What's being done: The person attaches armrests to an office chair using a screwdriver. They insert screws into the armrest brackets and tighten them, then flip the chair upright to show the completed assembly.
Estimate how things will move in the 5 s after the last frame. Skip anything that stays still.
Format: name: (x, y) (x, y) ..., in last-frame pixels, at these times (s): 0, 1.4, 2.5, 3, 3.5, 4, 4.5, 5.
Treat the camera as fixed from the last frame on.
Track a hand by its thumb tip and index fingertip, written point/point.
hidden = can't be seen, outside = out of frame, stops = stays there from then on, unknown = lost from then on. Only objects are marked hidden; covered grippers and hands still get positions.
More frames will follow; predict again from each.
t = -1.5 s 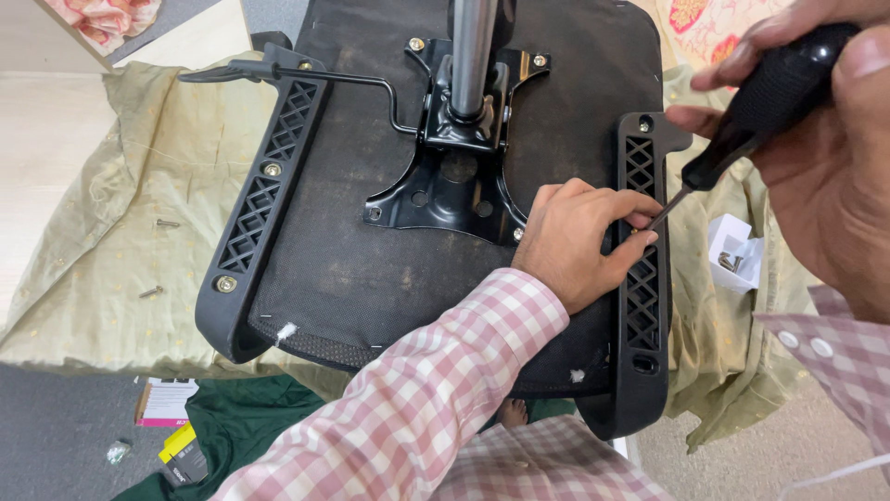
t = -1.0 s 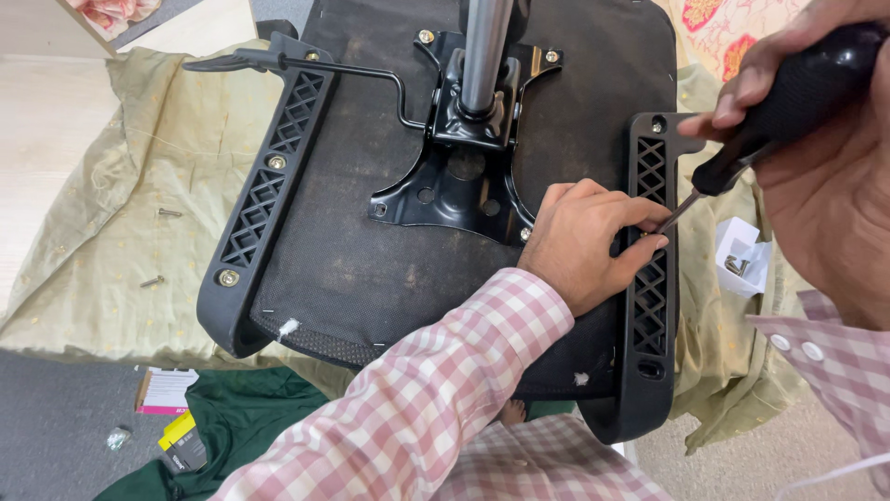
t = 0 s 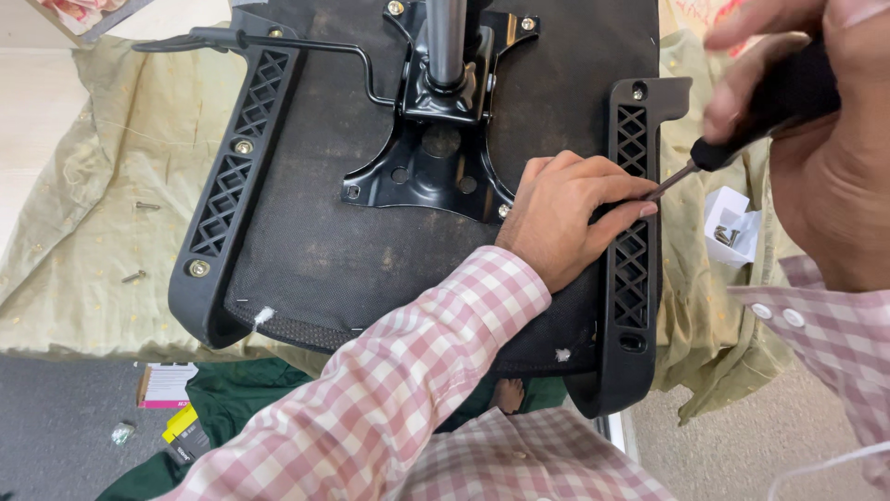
black-handled screwdriver: (751, 122) (737, 82) (739, 80) (745, 94) (754, 80) (751, 87) (772, 79) (765, 80)
left hand: (649, 207)/(647, 193) (642, 204)/(657, 171) (647, 206)/(646, 186) (649, 218)/(647, 176) (641, 208)/(642, 193) (650, 205)/(641, 184) (644, 207)/(648, 188) (650, 218)/(643, 191)
right hand: (834, 12)/(757, 93) (756, 57)/(765, 39) (715, 110)/(760, 34) (711, 125)/(759, 36) (718, 129)/outside (704, 148)/outside (741, 100)/(816, 30) (756, 82)/outside

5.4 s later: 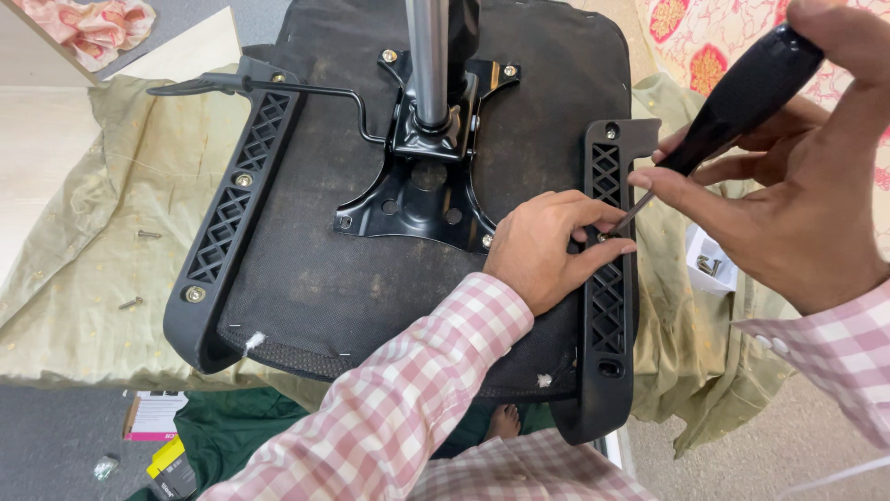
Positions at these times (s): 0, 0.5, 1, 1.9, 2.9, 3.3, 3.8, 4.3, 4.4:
black-handled screwdriver: (709, 131) (688, 127) (700, 127) (699, 144) (714, 155) (733, 335) (729, 409) (675, 402) (659, 391)
left hand: (626, 249)/(618, 226) (628, 243)/(618, 224) (623, 239)/(624, 215) (617, 252)/(620, 212) (424, 300)/(430, 274) (147, 296)/(132, 287) (204, 288)/(190, 281) (163, 291)/(149, 284) (128, 285)/(127, 281)
right hand: (659, 174)/(768, 31) (668, 186)/(743, 51) (675, 168)/(758, 36) (710, 147)/(831, 55) (684, 197)/(788, 115) (707, 344)/(824, 320) (683, 419)/outside (638, 407)/(836, 377) (624, 400)/(817, 363)

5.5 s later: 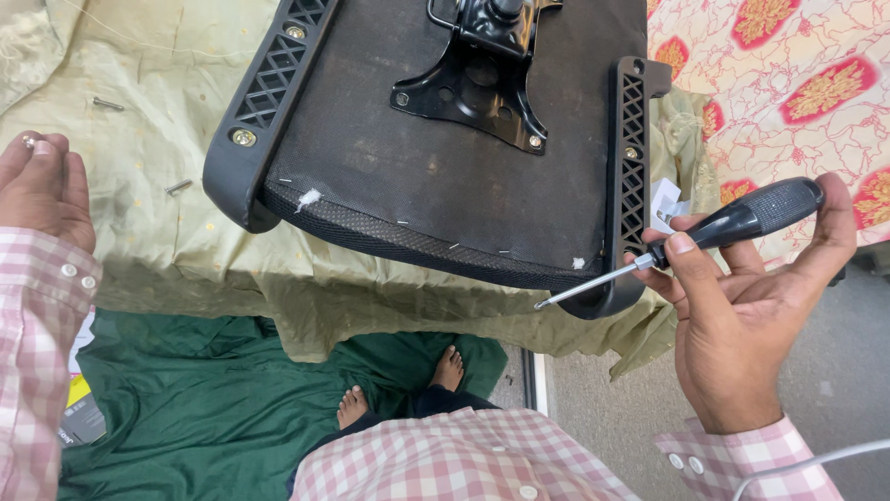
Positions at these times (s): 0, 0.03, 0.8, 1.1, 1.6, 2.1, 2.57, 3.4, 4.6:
black-handled screwdriver: (702, 237) (702, 237) (766, 279) (811, 310) (838, 286) (824, 276) (808, 248) (845, 255) (782, 351)
brass-colored screw: (29, 141) (29, 141) (442, 162) (623, 318) (729, 304) (720, 273) (730, 268) (704, 261) (707, 273)
left hand: (38, 148)/(34, 138) (40, 149)/(33, 138) (401, 165)/(388, 148) (610, 326)/(618, 305) (671, 312)/(673, 291) (614, 295)/(609, 301) (548, 263)/(537, 272) (567, 233)/(555, 253) (561, 244)/(553, 254)
right hand: (680, 241)/(827, 182) (680, 241)/(826, 182) (754, 282)/(889, 260) (844, 309)/(844, 288) outside/(857, 268) (775, 291)/outside (745, 273)/outside (810, 257)/(849, 247) (709, 321)/(877, 345)

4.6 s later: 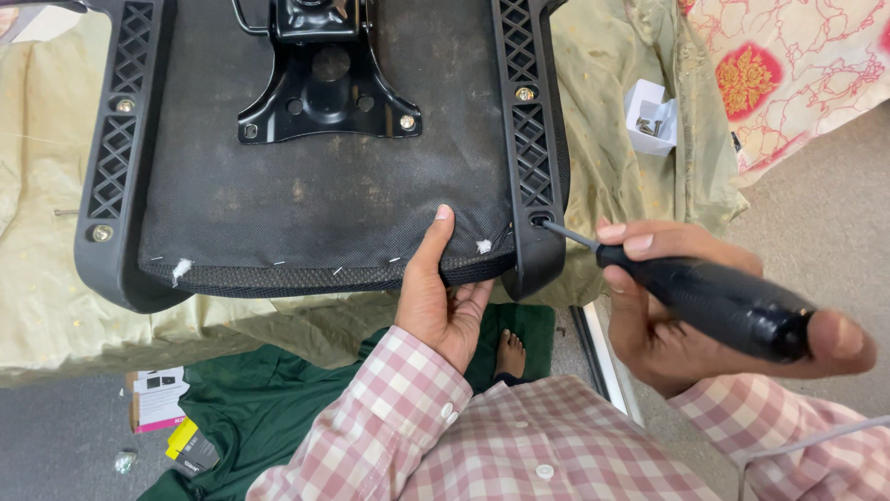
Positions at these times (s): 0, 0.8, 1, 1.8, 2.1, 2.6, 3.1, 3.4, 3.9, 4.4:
black-handled screwdriver: (667, 281) (741, 198) (745, 208) (703, 217) (642, 258) (588, 253) (593, 247) (582, 238) (646, 188) (588, 106)
brass-colored screw: (540, 220) (512, 195) (505, 189) (542, 212) hidden hidden hidden hidden (336, 149) (225, 116)
left hand: (443, 218)/(453, 226) (480, 196)/(502, 206) (516, 198)/(533, 169) (543, 226)/(540, 205) (553, 233)/(546, 214) (560, 216)/(539, 202) (554, 220)/(536, 207) (554, 217)/(539, 206) (327, 147)/(323, 143) (204, 104)/(208, 99)
right hand: (606, 259)/(745, 255) (764, 192)/(775, 181) (765, 196)/(773, 185) (673, 229)/(797, 146) (607, 244)/(645, 190) (537, 270)/(571, 203) (558, 253)/(564, 184) (544, 256)/(558, 183) (636, 170)/(634, 112) (570, 96)/(586, 8)

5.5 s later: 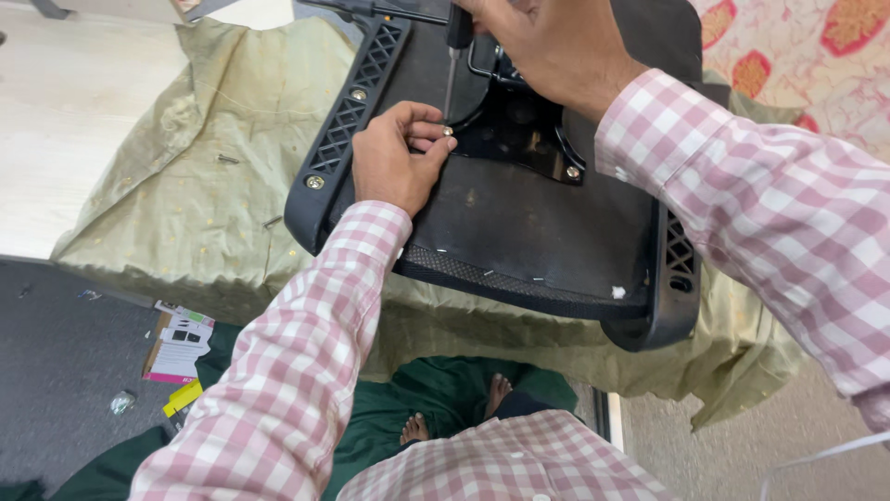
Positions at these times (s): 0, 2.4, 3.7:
left hand: (449, 140)/(436, 120) (451, 112)/(450, 102) (456, 119)/(448, 106)

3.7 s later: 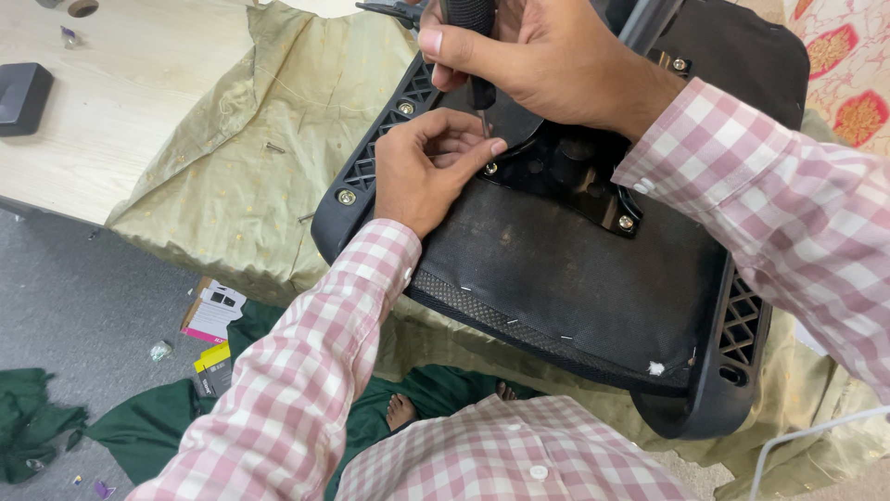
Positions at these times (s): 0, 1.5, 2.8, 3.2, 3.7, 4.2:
black-handled screwdriver: (477, 63) (577, 25) (515, 61) (503, 68) (488, 78) (483, 69)
left hand: (495, 147)/(488, 129) (501, 172)/(491, 153) (499, 182)/(491, 156) (500, 181)/(492, 163) (501, 178)/(489, 161) (494, 159)/(500, 149)
right hand: (437, 42)/(431, 28) outside/(647, 9) (522, 49)/outside (510, 73)/outside (489, 81)/outside (474, 46)/(448, 11)

